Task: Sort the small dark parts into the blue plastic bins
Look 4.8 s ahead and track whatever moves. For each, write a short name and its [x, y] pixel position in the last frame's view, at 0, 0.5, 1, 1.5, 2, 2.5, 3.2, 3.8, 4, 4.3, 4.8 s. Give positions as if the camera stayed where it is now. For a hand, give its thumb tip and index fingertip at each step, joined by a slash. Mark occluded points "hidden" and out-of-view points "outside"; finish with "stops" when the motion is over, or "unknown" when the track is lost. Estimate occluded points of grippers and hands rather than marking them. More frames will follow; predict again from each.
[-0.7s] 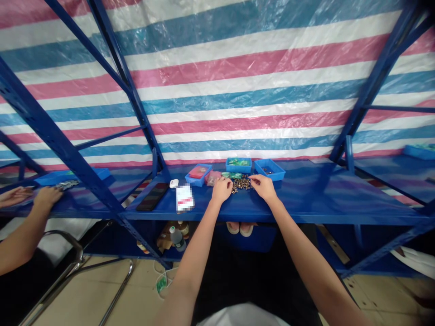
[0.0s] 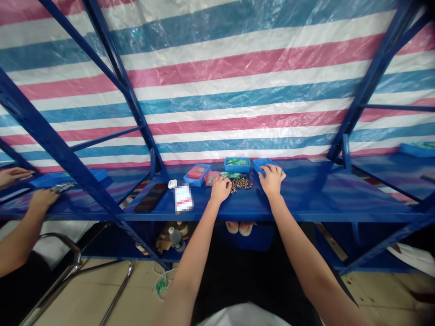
right hand: [262, 173]/[261, 169] [252, 183]/[252, 185] [251, 180]/[248, 177] [251, 178]/[247, 176] [253, 176]/[250, 173] [250, 177]/[248, 176] [255, 179]/[251, 179] [251, 180]/[251, 180] [247, 182]/[246, 180] [255, 175]/[253, 174] [256, 178]/[254, 176]

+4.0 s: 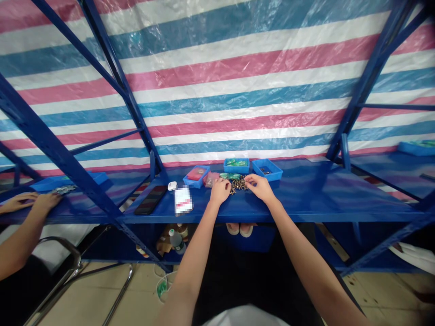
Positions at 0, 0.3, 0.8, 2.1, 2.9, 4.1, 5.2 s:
pink plastic pouch: [213, 178] [213, 178] [213, 178] [213, 178] [213, 178] [213, 178] [222, 184]
right hand: [246, 183]/[245, 180] [254, 176]/[252, 174] [255, 178]/[253, 177] [256, 183]/[257, 184] [250, 183]/[248, 183] [260, 176]/[259, 172] [246, 186]/[245, 187]

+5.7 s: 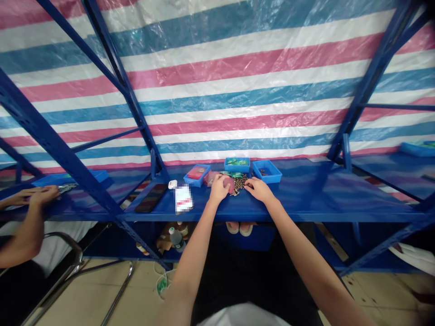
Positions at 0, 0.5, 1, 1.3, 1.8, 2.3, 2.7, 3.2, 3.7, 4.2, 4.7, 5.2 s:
pink plastic pouch: [226, 184] [227, 176] [239, 181] [242, 181] [232, 173] [233, 178] [216, 172] [198, 164] [198, 167] [201, 172] [199, 170] [197, 172]
left hand: [229, 184]/[230, 178] [226, 177]/[230, 176] [235, 184]/[239, 186] [238, 186]/[239, 188] [232, 179]/[231, 177] [231, 176]/[232, 181] [213, 172]/[212, 171] [194, 162]/[192, 162] [192, 167]/[189, 165] [201, 169]/[201, 169] [207, 174]/[209, 165] [234, 190]/[237, 184]
right hand: [246, 186]/[245, 187] [246, 185]/[244, 185] [243, 185]/[240, 179] [250, 181]/[244, 177] [245, 179]/[244, 168] [244, 180]/[242, 180] [246, 178]/[245, 178] [248, 178]/[246, 179] [249, 179]/[247, 181] [248, 180]/[247, 182] [248, 181]/[246, 184] [237, 193]/[234, 192]

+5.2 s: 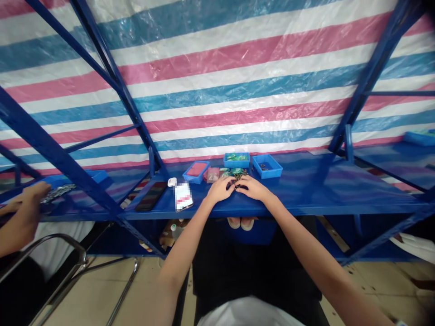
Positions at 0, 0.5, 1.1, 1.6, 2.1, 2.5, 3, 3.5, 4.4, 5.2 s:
left hand: [234, 186]/[236, 180] [234, 186]/[236, 180] [238, 183]/[237, 179] [238, 183]/[237, 179] [236, 182]/[236, 179] [235, 182]/[235, 180] [235, 181]/[235, 179] [233, 178]/[233, 178] [229, 179]/[230, 178] [229, 179]/[230, 178]
right hand: [236, 189]/[234, 188] [240, 185]/[236, 184] [242, 180]/[241, 180] [262, 166]/[263, 166] [245, 181]/[248, 181] [246, 179]/[246, 181] [253, 170]/[252, 170] [247, 175]/[247, 176] [245, 181]/[244, 182] [262, 168]/[260, 167]

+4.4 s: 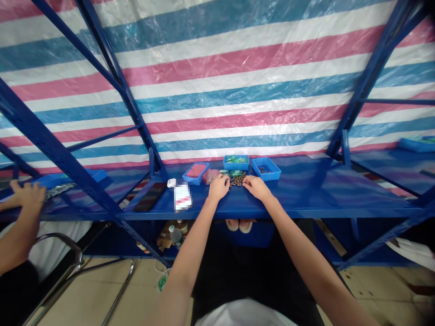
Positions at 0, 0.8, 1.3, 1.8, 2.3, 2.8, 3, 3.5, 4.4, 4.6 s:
right hand: [244, 183]/[244, 184] [261, 170]/[260, 169] [247, 180]/[246, 181] [246, 181]/[244, 181] [258, 170]/[257, 170] [248, 177]/[249, 177] [247, 181]/[249, 182] [242, 184]/[245, 184] [250, 176]/[248, 176] [261, 171]/[259, 170]

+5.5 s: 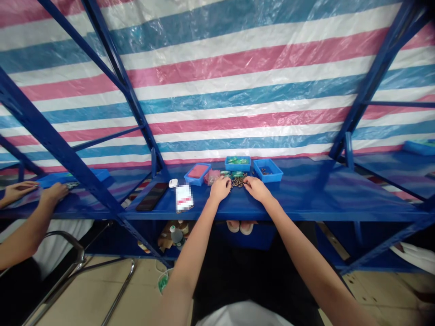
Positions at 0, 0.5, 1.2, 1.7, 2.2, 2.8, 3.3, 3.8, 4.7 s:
right hand: [245, 184]/[243, 184] [245, 182]/[244, 181] [243, 182]/[244, 181] [261, 171]/[262, 170] [250, 182]/[247, 181] [247, 180]/[247, 182] [246, 181]/[241, 181] [250, 178]/[247, 178] [246, 179]/[244, 177]

